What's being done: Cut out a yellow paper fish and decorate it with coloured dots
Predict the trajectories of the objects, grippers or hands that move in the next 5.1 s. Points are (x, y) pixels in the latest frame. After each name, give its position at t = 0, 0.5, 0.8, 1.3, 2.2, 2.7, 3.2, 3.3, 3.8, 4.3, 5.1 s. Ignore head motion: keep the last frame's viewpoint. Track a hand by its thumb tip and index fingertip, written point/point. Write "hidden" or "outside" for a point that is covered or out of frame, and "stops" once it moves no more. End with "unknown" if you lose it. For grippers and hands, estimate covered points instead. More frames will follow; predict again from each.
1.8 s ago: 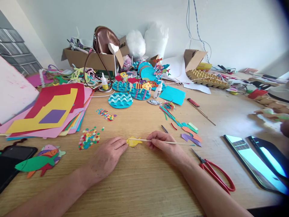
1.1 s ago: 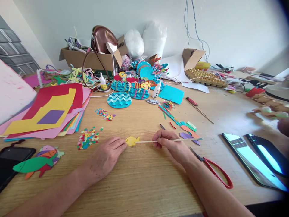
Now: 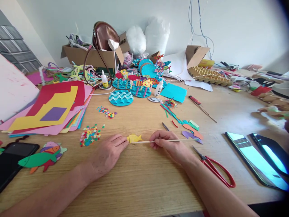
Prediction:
long wooden skewer: (163, 141) (164, 141) (163, 141) (164, 139) (169, 139) (165, 140) (168, 138) (171, 138) (172, 139) (173, 138) (163, 139)
right hand: (155, 141)/(151, 143) (155, 141)/(151, 143) (153, 141)/(149, 143) (154, 140)/(150, 141) (159, 141)/(155, 142) (156, 140)/(152, 142) (157, 139)/(152, 140) (159, 138)/(155, 140) (161, 141)/(157, 142) (160, 139)/(156, 141) (153, 139)/(149, 142)

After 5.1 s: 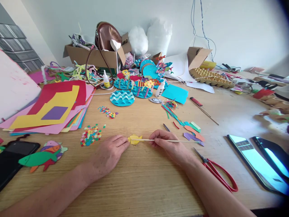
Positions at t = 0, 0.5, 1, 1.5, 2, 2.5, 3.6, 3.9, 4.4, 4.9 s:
long wooden skewer: (164, 140) (164, 140) (166, 140) (172, 139) (173, 140) (172, 139) (165, 142) (174, 140) stops
right hand: (154, 140)/(150, 143) (153, 138)/(149, 141) (154, 138)/(150, 140) (160, 139)/(156, 140) (162, 141)/(158, 142) (161, 140)/(157, 141) (156, 143)/(152, 145) (162, 141)/(158, 143) stops

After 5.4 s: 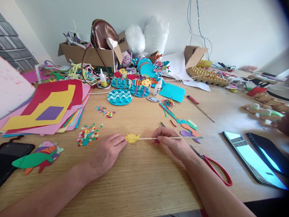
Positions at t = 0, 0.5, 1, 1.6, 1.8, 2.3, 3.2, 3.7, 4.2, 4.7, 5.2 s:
long wooden skewer: (168, 138) (167, 139) (161, 140) (161, 139) (165, 138) (173, 136) (182, 140) stops
left hand: (118, 144)/(129, 143) (119, 145)/(128, 143) (120, 144)/(129, 143) (119, 145)/(130, 143) (118, 145)/(129, 143) (120, 145)/(128, 143) (98, 125)/(99, 127) (98, 125)/(100, 127) (97, 122)/(98, 125) (99, 122)/(96, 125) (100, 126)/(98, 125)
right hand: (157, 138)/(154, 140) (155, 139)/(150, 141) (151, 139)/(147, 142) (150, 139)/(145, 141) (154, 138)/(150, 140) (160, 136)/(157, 137) (164, 133)/(161, 132) stops

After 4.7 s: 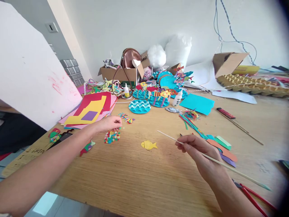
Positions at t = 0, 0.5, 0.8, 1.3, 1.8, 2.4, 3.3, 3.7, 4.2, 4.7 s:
long wooden skewer: (204, 155) (204, 155) (202, 154) (200, 152) (200, 154) (201, 154) (200, 154) (202, 155) (196, 136) (160, 129)
green paper dot: (121, 126) (122, 127) (124, 127) (145, 140) (148, 145) hidden hidden (146, 147) stops
left hand: (122, 126)/(119, 128) (122, 129)/(120, 128) (125, 129)/(124, 127) (143, 139)/(144, 141) (145, 142)/(148, 147) (144, 144)/(146, 149) (144, 144)/(147, 150) (143, 142)/(145, 147) (137, 148)/(145, 149) (140, 150)/(145, 150)
right hand: (182, 144)/(177, 143) (182, 144)/(177, 143) (182, 144)/(177, 144) (182, 143)/(176, 142) (183, 145)/(176, 142) (182, 145)/(176, 143) (182, 145)/(176, 144) (182, 144)/(175, 143) (171, 142)/(170, 145) (152, 137)/(151, 141)

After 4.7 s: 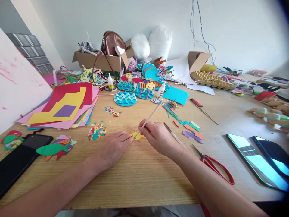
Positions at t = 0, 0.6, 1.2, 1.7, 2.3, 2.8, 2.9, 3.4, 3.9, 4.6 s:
long wooden skewer: (149, 119) (148, 120) (148, 121) (152, 119) (185, 119) (185, 120) (185, 120) (185, 120) (185, 120) (183, 120)
yellow paper dot: hidden hidden hidden hidden hidden hidden hidden hidden (106, 126) (135, 133)
right hand: (141, 128)/(140, 131) (140, 128)/(138, 132) (141, 129)/(140, 133) (143, 127)/(142, 131) (166, 122)/(164, 126) stops

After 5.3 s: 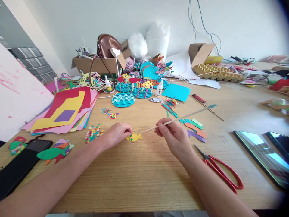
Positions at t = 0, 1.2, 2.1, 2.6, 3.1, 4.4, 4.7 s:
long wooden skewer: (176, 120) (174, 121) (144, 119) (144, 121) (143, 121) (145, 124) (147, 122)
left hand: (127, 133)/(130, 137) (125, 134)/(127, 137) (125, 144)/(129, 142) stops
right hand: (159, 124)/(158, 129) (157, 126)/(155, 131) (134, 127)/(134, 131) stops

